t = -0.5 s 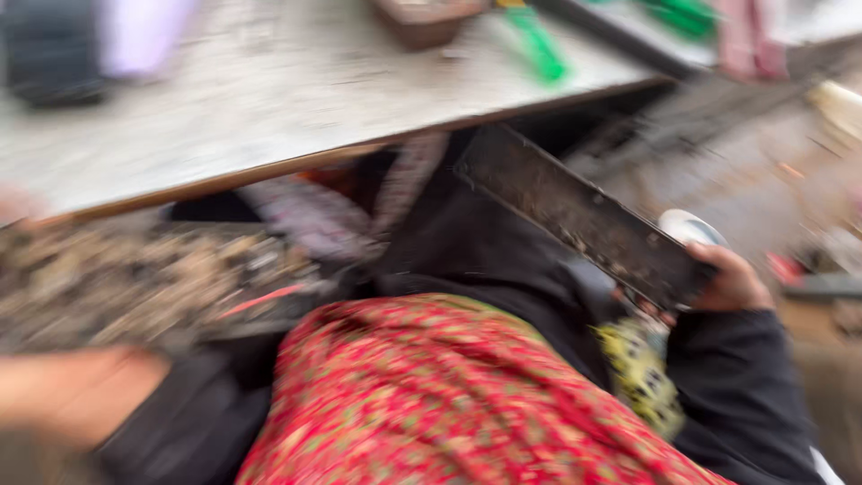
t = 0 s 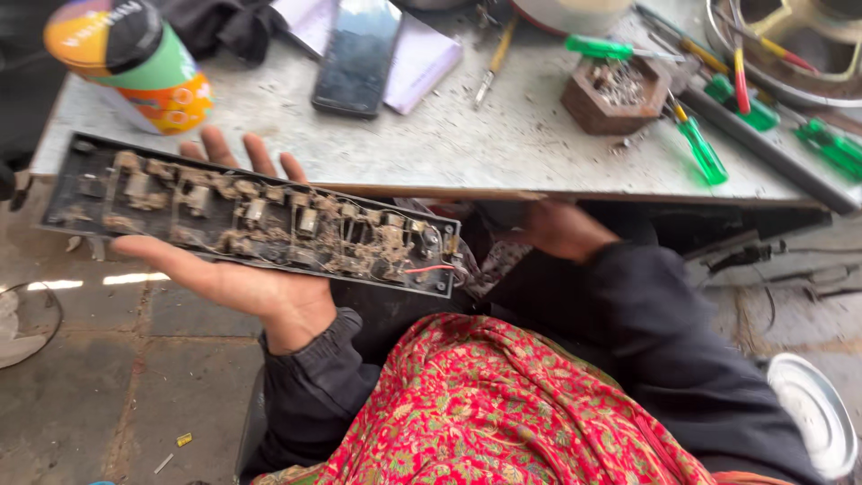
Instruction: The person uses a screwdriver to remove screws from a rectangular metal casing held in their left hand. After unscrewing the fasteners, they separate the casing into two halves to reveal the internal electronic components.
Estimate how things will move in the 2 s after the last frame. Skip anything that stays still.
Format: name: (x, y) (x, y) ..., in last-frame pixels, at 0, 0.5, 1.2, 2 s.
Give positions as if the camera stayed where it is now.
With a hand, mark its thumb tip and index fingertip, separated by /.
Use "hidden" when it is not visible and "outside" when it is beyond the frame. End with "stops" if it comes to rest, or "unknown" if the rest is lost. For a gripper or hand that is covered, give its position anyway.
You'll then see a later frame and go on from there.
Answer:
black casing half with dusty electrical components: (253, 216) (280, 213) (469, 201) (486, 130)
left hand: (104, 243)/(185, 148) (143, 231)/(207, 147) (363, 148)/(441, 112) (411, 94)/(468, 72)
right hand: (531, 203)/(507, 208) (516, 264)/(497, 265) (657, 269)/(641, 261) (851, 171)/(858, 159)

